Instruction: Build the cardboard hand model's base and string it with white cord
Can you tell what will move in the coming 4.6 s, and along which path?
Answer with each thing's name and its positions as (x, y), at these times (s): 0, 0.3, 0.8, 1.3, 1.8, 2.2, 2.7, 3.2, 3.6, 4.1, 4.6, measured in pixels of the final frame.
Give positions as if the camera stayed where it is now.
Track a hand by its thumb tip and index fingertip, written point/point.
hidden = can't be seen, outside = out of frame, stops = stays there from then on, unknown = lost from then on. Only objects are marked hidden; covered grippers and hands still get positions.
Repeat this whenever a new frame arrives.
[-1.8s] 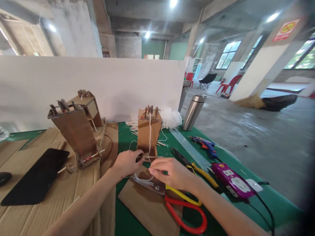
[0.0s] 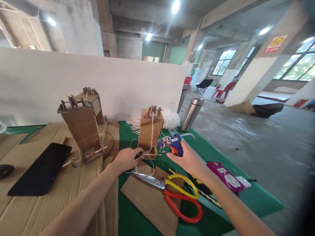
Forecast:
blue hot glue gun: (172, 142) (165, 146) (164, 147) (166, 146) (164, 148) stops
right hand: (168, 152)/(176, 150) (162, 155)/(169, 151) (162, 157)/(169, 153) (163, 155)/(170, 152) (161, 159)/(168, 153) (162, 159)/(167, 151) (162, 158)/(168, 150) (162, 158)/(167, 151) stops

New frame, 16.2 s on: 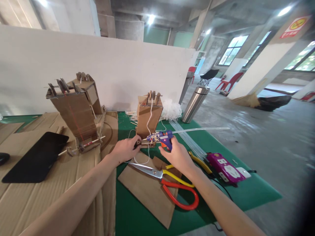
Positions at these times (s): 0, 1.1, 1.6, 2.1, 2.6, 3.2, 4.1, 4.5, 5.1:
blue hot glue gun: (163, 138) (179, 130) (184, 129) (182, 131) (180, 131) (180, 132) (168, 141) (164, 145) (163, 150)
white cord: (149, 147) (152, 143) (151, 144) (151, 144) (151, 142) (153, 140) (153, 155) (153, 157) (153, 159)
left hand: (139, 146)/(140, 143) (147, 149)/(147, 144) (140, 147)/(139, 134) (134, 151)/(134, 143) (130, 149)/(130, 150) (146, 180)/(148, 182) (165, 207)/(159, 208) (136, 147)/(140, 136) (140, 148)/(144, 141)
right hand: (161, 147)/(165, 142) (169, 140)/(176, 140) (172, 137)/(178, 137) (170, 139)/(177, 137) (170, 139)/(176, 138) (170, 140)/(175, 137) (162, 146)/(164, 145) (161, 149)/(161, 148) (165, 153)/(165, 152)

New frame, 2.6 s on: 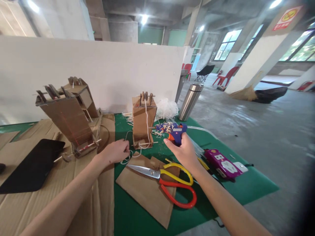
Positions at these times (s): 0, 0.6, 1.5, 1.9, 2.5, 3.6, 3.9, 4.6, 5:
blue hot glue gun: (174, 130) (174, 131) (163, 141) (159, 145) (158, 150) (175, 138) (184, 128) (181, 128) (182, 130)
white cord: (149, 143) (149, 141) (149, 156) (150, 158) (150, 160) (149, 156) stops
left hand: (127, 151)/(127, 152) (142, 182)/(144, 184) (161, 209)/(155, 210) (133, 149)/(136, 138) (136, 150)/(140, 143) (137, 147)/(138, 145) stops
right hand: (165, 139)/(172, 138) (165, 140)/(171, 136) (158, 146)/(161, 145) (157, 149)/(158, 148) (162, 153)/(161, 152) (171, 142)/(172, 145) (177, 135)/(179, 138) (178, 125)/(185, 135) (178, 128)/(187, 135)

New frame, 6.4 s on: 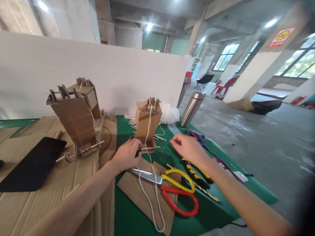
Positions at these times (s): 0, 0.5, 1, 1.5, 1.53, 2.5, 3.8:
white cord: (150, 158) (146, 143) (145, 144) (146, 145) (146, 145) (147, 145) (151, 159)
right hand: (172, 141)/(172, 143) (143, 153)/(145, 155) (146, 157)/(145, 161) (146, 157)/(142, 158) (146, 157)/(142, 158) (146, 158)/(142, 157) (196, 139)/(201, 143)

